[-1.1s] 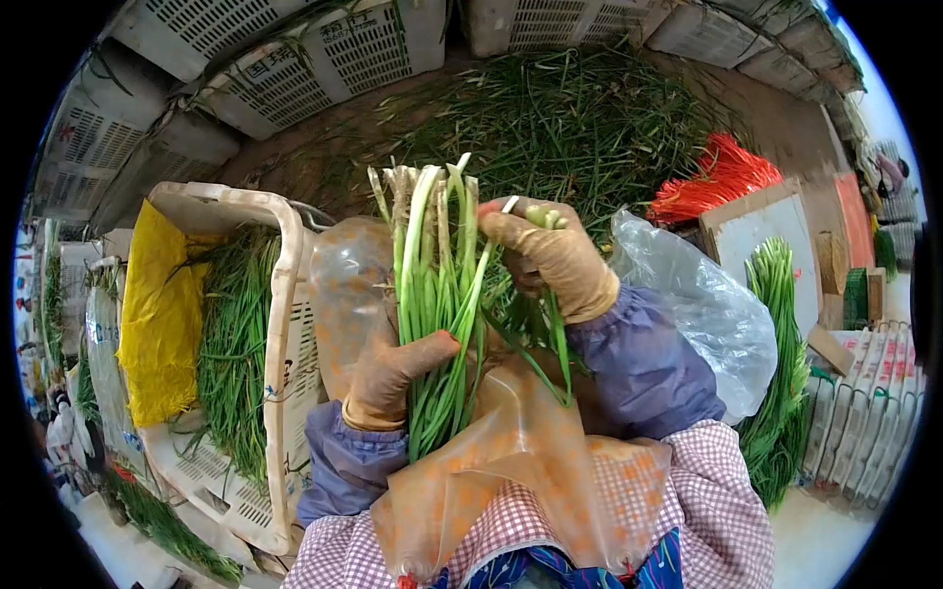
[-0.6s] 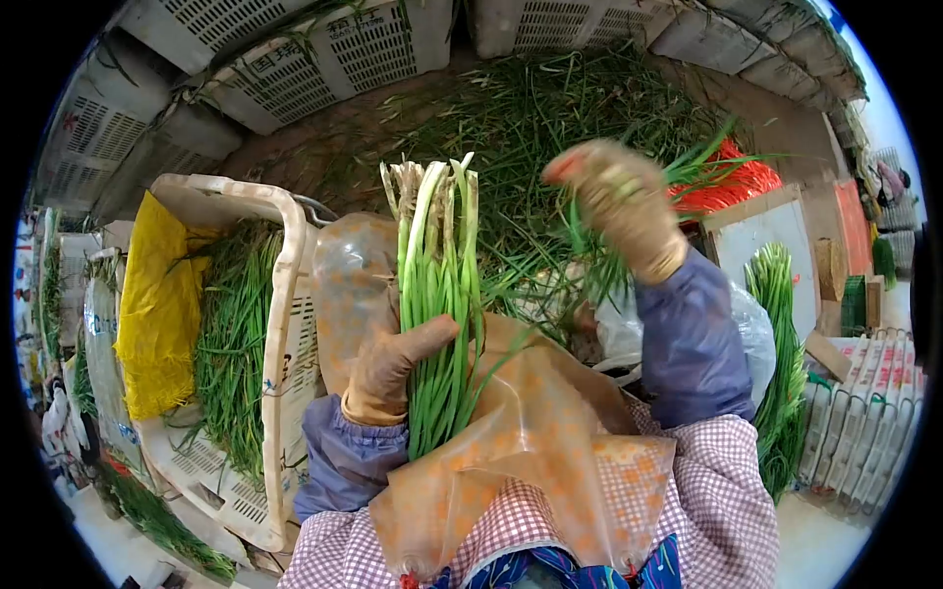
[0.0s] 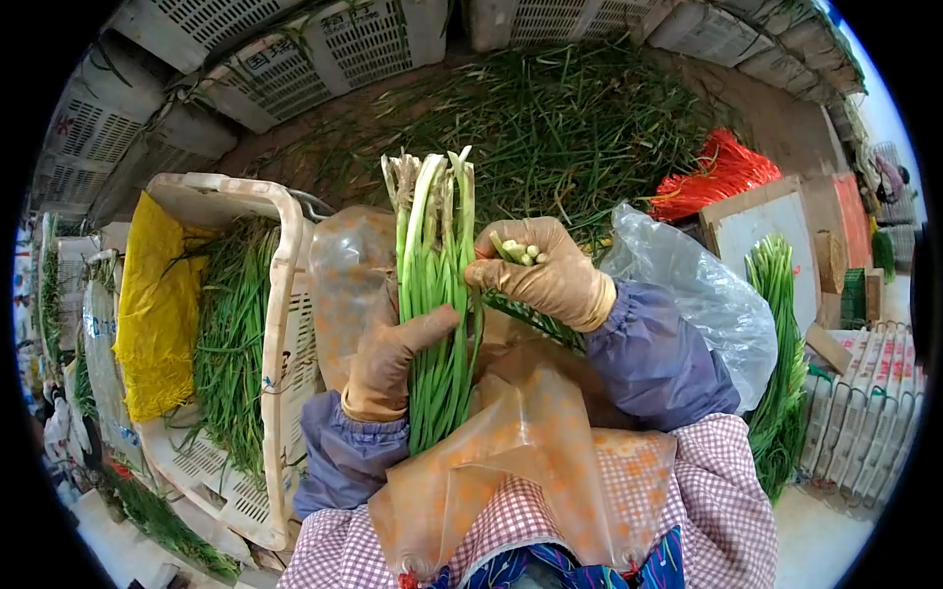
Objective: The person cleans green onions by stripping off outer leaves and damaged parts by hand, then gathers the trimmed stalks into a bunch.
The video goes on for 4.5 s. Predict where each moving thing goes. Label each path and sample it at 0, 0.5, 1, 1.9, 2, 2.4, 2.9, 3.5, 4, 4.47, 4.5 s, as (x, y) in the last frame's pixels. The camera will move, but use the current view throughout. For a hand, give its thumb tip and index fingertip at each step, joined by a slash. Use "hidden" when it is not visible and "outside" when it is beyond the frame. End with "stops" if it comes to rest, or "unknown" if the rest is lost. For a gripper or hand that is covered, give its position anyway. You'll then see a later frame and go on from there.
small bunch of trimmed green onions: (530, 299) (571, 249) (542, 270) (550, 267) (555, 255) (565, 249) (632, 265) (639, 185) (550, 252) (583, 239) (583, 239)
left hand: (452, 316)/(448, 272) (468, 329)/(452, 279) (474, 328)/(452, 278) (475, 322)/(459, 279) (472, 321)/(457, 280) (475, 317)/(462, 279) (454, 320)/(448, 291) (424, 334)/(445, 299) (436, 335)/(454, 302) (434, 321)/(455, 293) (431, 323)/(453, 295)
right hand: (472, 277)/(478, 272) (562, 182)/(560, 171) (494, 215)/(497, 220) (501, 230)/(517, 234) (504, 238)/(515, 233) (496, 276)/(489, 259) (664, 212)/(642, 210) (702, 99)/(687, 96) (531, 162)/(528, 162) (544, 172)/(540, 162) (534, 170)/(530, 156)

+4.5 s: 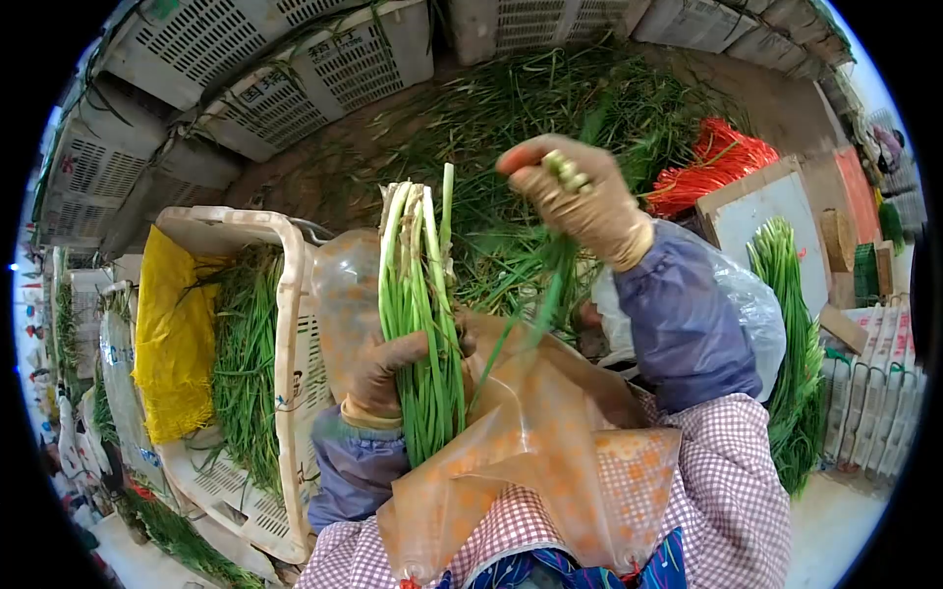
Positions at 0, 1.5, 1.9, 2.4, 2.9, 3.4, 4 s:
large bunch of untrimmed green onions: (420, 317) (397, 320) (384, 321) (408, 318) (391, 316) (392, 319) (386, 329)
small bunch of trimmed green onions: (560, 243) (548, 237) (524, 245) (499, 275) (620, 175) (510, 295) (566, 228)
left hand: (419, 335)/(441, 308) (377, 342)/(410, 298) (367, 347)/(409, 301) (393, 341)/(425, 295) (384, 344)/(413, 298) (393, 338)/(420, 306) (384, 348)/(405, 296)
right hand: (504, 181)/(501, 168) (520, 157)/(509, 163) (474, 178)/(479, 185) (431, 204)/(428, 216) (626, 93)/(622, 98) (449, 257)/(450, 255) (588, 102)/(573, 117)

